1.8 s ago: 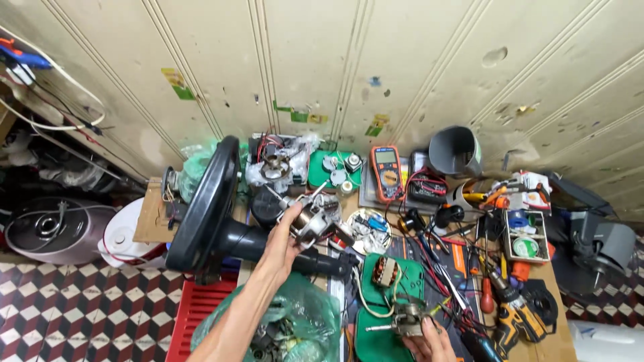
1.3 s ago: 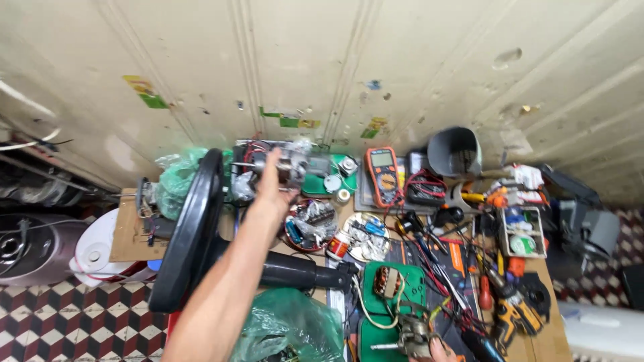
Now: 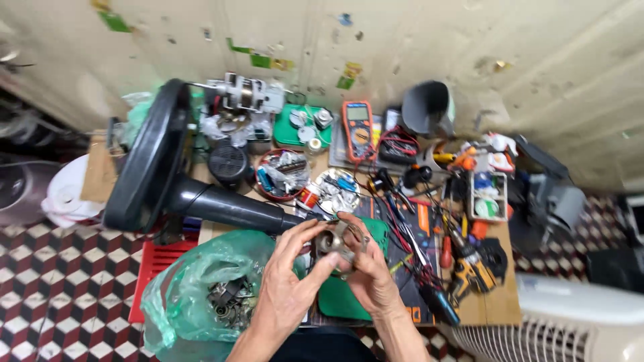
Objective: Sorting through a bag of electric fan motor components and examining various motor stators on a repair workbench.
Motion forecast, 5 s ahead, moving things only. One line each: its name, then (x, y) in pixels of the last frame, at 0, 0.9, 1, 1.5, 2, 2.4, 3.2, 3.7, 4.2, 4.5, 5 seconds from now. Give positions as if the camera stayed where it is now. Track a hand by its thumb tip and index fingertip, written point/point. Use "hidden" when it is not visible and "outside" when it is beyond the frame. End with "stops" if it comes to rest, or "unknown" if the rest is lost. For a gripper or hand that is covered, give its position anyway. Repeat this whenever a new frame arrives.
round motor end cover with pin: (337, 247) (245, 280) (245, 282) (247, 288) (245, 295) (239, 296) (236, 299) (232, 306) (241, 300) (242, 297) (248, 297)
left hand: (338, 264)/(325, 230) (220, 288)/(245, 259) (218, 290)/(245, 261) (213, 295)/(236, 265) (215, 306)/(238, 277) (221, 305)/(246, 278) (226, 311)/(233, 284) (232, 299)/(236, 288) (219, 300)/(245, 285) (238, 305)/(243, 282) (241, 310)/(232, 284)
right hand: (358, 260)/(340, 214) (264, 320)/(270, 251) (264, 320)/(268, 253) (268, 320)/(271, 258) (265, 330)/(268, 268) (264, 331)/(267, 271) (279, 324)/(281, 321) (277, 332)/(273, 317) (280, 328)/(279, 319) stops

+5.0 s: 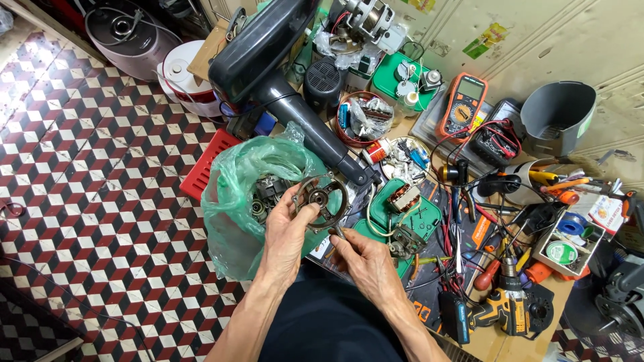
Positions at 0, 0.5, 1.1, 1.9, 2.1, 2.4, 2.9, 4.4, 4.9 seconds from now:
round motor end cover with pin: (321, 201) (320, 202) (317, 201) (316, 202) (317, 202) (318, 204) (322, 206) (340, 189) (225, 154)
green plastic bag of parts: (260, 205) (260, 205) (260, 205) (260, 205) (260, 205) (260, 205) (260, 205) (260, 205) (287, 208)
left hand: (314, 205)/(314, 182) (314, 206)/(313, 185) (312, 206)/(312, 191) (311, 207)/(312, 190) (312, 207)/(311, 192) (313, 207)/(311, 186) (317, 209)/(316, 188) (342, 188)/(345, 178) (225, 150)/(227, 134)
right hand: (335, 240)/(330, 239) (334, 241)/(329, 238) (335, 241)/(330, 237) (335, 240)/(330, 238) (336, 241)/(331, 238) (338, 240)/(333, 235) (342, 239)/(338, 232) (457, 300)/(438, 299) (316, 241)/(316, 226)

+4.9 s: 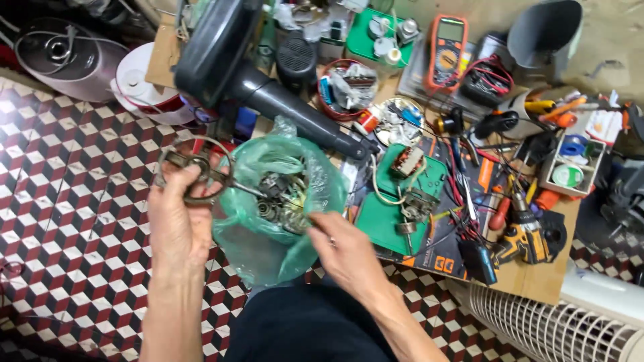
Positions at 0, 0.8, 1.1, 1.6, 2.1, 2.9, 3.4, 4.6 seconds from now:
round motor end cover with pin: (195, 170) (212, 215) (216, 217) (216, 223) (217, 223) (236, 236) (264, 232) (250, 237)
part wrapped in yellowish plastic: (295, 209) (302, 210) (306, 202) (327, 195) (321, 200) (330, 162) (323, 157) (323, 157)
left hand: (193, 167)/(191, 148) (209, 211)/(212, 199) (211, 215)/(215, 202) (213, 219)/(216, 208) (215, 220)/(214, 211) (232, 231)/(239, 217) (256, 230)/(248, 207) (246, 234)/(229, 209)
right hand: (314, 231)/(310, 216) (303, 236)/(317, 205) (312, 216)/(317, 209) (343, 183)/(335, 195) (340, 187)/(330, 200) (325, 180)/(327, 164) (335, 245)/(333, 240) (323, 260)/(313, 249)

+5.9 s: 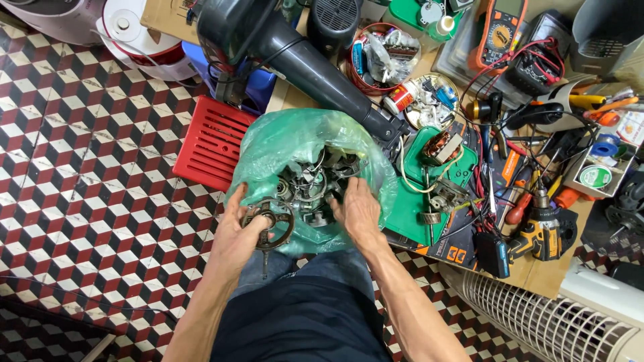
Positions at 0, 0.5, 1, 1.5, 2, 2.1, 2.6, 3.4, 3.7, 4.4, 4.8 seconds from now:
round motor end cover with pin: (268, 225) (279, 227) (297, 252) (300, 247) (303, 249) (304, 249) (308, 250) (290, 248) (283, 248) hidden hidden
green plastic bag of parts: (310, 181) (316, 171) (316, 171) (316, 171) (316, 171) (316, 171) (316, 171) (316, 171) (316, 171) (316, 171) (317, 163)
steel rotor with shaft: hidden (341, 193) (342, 193) (336, 200) (338, 197) (337, 199) (333, 203) (330, 197) (330, 199) (324, 194) (312, 203)
grey motor housing with gearbox: (342, 186) (355, 186) (357, 186) (352, 190) (354, 190) (353, 190) (352, 186) (351, 184) (352, 184) (344, 182) (330, 189)
left hand: (266, 221)/(244, 183) (279, 214)/(282, 208) (308, 244)/(306, 218) (317, 218)/(316, 215) (324, 212)/(315, 218) (322, 212)/(314, 225) (317, 218)/(314, 229) (332, 220)/(314, 191) (324, 233)/(301, 208) (333, 207)/(312, 194) (325, 214)/(307, 194)
right hand: (331, 202)/(351, 185) (353, 193)/(363, 186) (361, 192)/(362, 185) (356, 201)/(359, 189) (357, 198)/(359, 191) (359, 198)/(361, 192) (363, 197)/(369, 190) (359, 196)/(370, 188) (359, 196)/(370, 186) (351, 190)/(361, 188) (358, 186)/(376, 179)

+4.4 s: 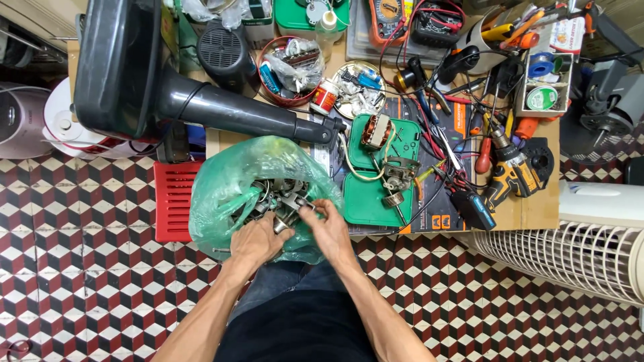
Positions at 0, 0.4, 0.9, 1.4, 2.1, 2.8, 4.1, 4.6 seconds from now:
green plastic bag of parts: (264, 199) (264, 196) (270, 200) (266, 201) (257, 218) stops
steel rotor with shaft: (281, 223) (272, 237) (270, 244) (255, 250) (252, 251) (282, 262) (259, 268) (267, 243)
grey motor housing with gearbox: (296, 205) (285, 216) (283, 221) (270, 235) (273, 237) (293, 237) (279, 244) (282, 223)
left hand: (294, 232)/(272, 226) (286, 243)/(266, 228) (283, 250)/(262, 239) (264, 261)/(244, 241) (263, 263)/(244, 237) (286, 272)/(287, 247) (274, 280)/(258, 251) (276, 256)/(258, 227)
right hand: (302, 212)/(316, 204) (310, 203)/(332, 188) (334, 190)/(337, 192) (302, 210)/(301, 221) (304, 232)/(307, 205) (302, 215)/(299, 210) (272, 265)/(276, 228) (273, 240)/(283, 205)

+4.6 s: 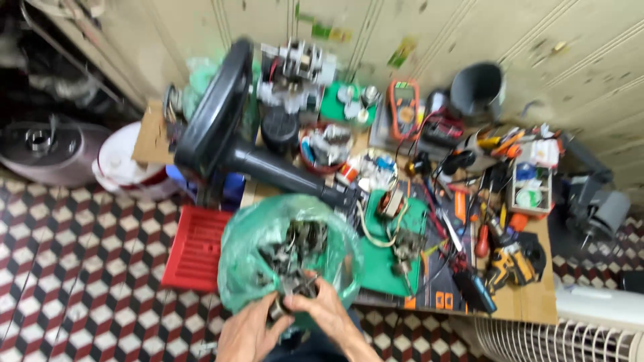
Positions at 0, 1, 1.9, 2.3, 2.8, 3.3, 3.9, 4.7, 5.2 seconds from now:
round motor end cover with pin: hidden hidden hidden (335, 281) (356, 250) (354, 253) (349, 256) (348, 258) (343, 260)
steel rotor with shaft: (281, 306) (259, 282) (336, 233) (385, 228) (392, 238) (388, 224) (373, 220) (379, 223) (379, 225)
grey motor housing with gearbox: (298, 287) (307, 247) hidden hidden hidden hidden hidden hidden hidden
left hand: (287, 319)/(275, 289) (273, 285)/(270, 270) (341, 253)/(325, 220) (337, 251)/(344, 247) (369, 219)/(368, 209) (360, 219)/(360, 220) (345, 222)/(348, 222) (342, 227)/(347, 222) (335, 229)/(343, 223)
right hand: (289, 299)/(299, 271) (297, 262)/(315, 241) (337, 243)/(338, 219) (378, 236)/(390, 210) (397, 237)/(387, 213) (404, 201)/(382, 215) (397, 223)/(389, 215) (401, 218)/(393, 224) (400, 212)/(402, 235)

